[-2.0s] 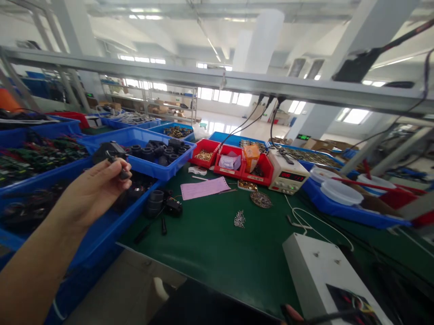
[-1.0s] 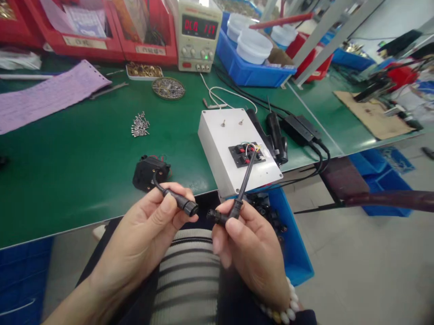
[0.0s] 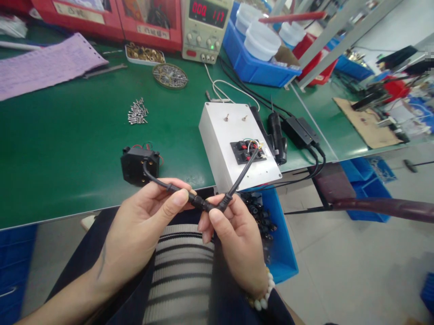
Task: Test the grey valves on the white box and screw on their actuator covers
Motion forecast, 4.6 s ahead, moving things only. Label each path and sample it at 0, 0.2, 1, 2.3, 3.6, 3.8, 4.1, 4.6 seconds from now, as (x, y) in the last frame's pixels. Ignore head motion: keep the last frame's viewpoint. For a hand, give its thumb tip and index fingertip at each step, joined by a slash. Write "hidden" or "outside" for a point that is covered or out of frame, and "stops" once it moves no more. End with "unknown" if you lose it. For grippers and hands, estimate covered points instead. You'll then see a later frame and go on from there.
black valve actuator with cable: (140, 167) (139, 165) (135, 165) (173, 195) (170, 208) (174, 214) (171, 227) (172, 229)
black test cable with connector: (226, 200) (225, 201) (215, 199) stops
right hand: (208, 206)/(209, 205) (206, 205)/(207, 204) (270, 137)/(260, 143) (131, 238)/(174, 158) (184, 198)/(168, 178) (188, 194)/(163, 186) (182, 194)/(154, 193) (185, 195)/(156, 196)

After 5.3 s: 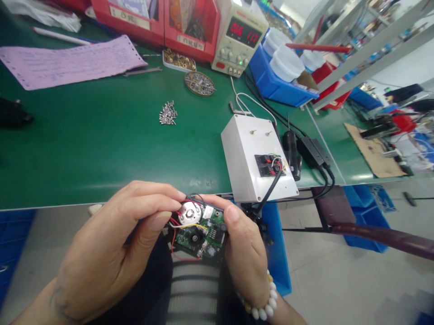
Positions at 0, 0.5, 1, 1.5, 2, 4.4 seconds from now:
black valve actuator with cable: (199, 230) (199, 230) (202, 221) (200, 224) (201, 225) (174, 153)
left hand: (159, 211)/(181, 206) (155, 211)/(178, 209) (176, 233)/(186, 238) (172, 225)/(181, 231) (177, 237)/(182, 237) unknown
right hand: (227, 201)/(199, 197) (227, 200)/(200, 196) (224, 198)/(202, 194) (217, 202)/(203, 192) (212, 208)/(203, 194) (171, 231)/(161, 222)

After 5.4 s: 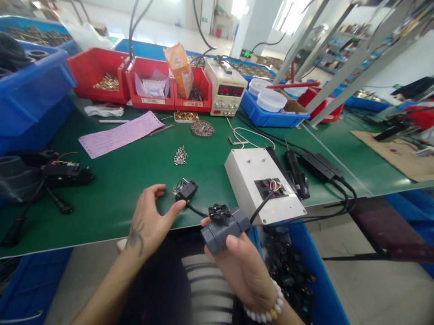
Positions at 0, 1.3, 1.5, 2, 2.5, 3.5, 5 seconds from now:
black valve actuator with cable: (186, 190) (184, 216) (189, 219) (192, 229) (200, 210) (186, 202) (196, 215)
grey plastic valve: (225, 229) (197, 256) (202, 255) (207, 264) (210, 247) (199, 235) (198, 253)
left hand: (183, 198)/(165, 187) (174, 205)/(178, 204) (180, 215)/(181, 207) (176, 240)/(183, 214) (225, 279)/(194, 197) (206, 252)/(185, 192) (183, 217)/(195, 201)
right hand: (226, 232)/(217, 213) (196, 278)/(195, 229) (200, 271)/(201, 231) (205, 274)/(203, 237) (219, 249)/(199, 234) (254, 162)/(249, 160) (199, 245)/(202, 231)

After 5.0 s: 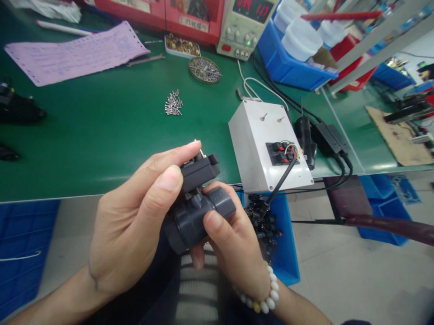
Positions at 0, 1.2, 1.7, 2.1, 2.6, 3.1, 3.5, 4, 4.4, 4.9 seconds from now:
black valve actuator with cable: (197, 172) (194, 173) (192, 164) (193, 159) (176, 139) (176, 143) (173, 141) (171, 145) (176, 142) (174, 141)
grey plastic valve: (199, 219) (196, 219) (199, 195) (204, 189) (188, 157) stops
right hand: (201, 210)/(202, 194) (199, 215)/(203, 196) (201, 186)/(201, 181) (219, 173)/(194, 184) (202, 111)/(197, 108) (186, 105)/(182, 104) (185, 132)/(181, 133) (188, 141)/(187, 147) (185, 107)/(175, 110) (180, 115)/(171, 121)

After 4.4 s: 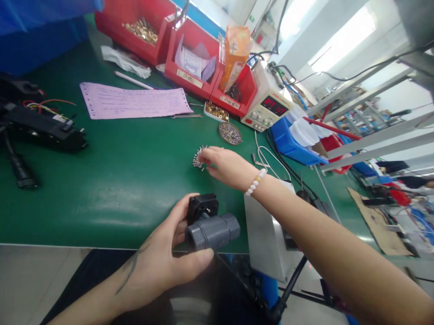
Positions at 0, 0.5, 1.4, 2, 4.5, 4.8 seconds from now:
grey plastic valve: (212, 232) (212, 231) (209, 238) (210, 231) hidden (212, 221)
right hand: (211, 163)/(200, 163) (211, 179)/(202, 183) (208, 211)/(207, 222) (208, 202)/(208, 211) (312, 264)/(292, 254) (358, 249)/(336, 256)

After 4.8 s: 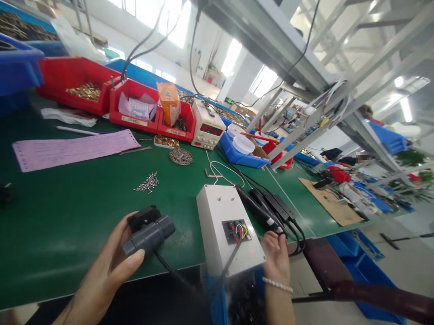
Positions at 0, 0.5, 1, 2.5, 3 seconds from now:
black valve actuator with cable: (144, 218) (149, 223) (153, 225) (130, 218) (127, 218)
grey plastic valve: (149, 237) (154, 242) (161, 247) (148, 220) (146, 219)
black electric screwdriver: (261, 212) (287, 207) hidden (196, 247) (170, 253)
left hand: (145, 247)/(132, 202) (147, 248)/(151, 215) (156, 257)/(153, 216) (134, 216)/(151, 213) (133, 217)/(151, 211)
right hand: (284, 225)/(276, 237) (287, 198)/(290, 192) unknown

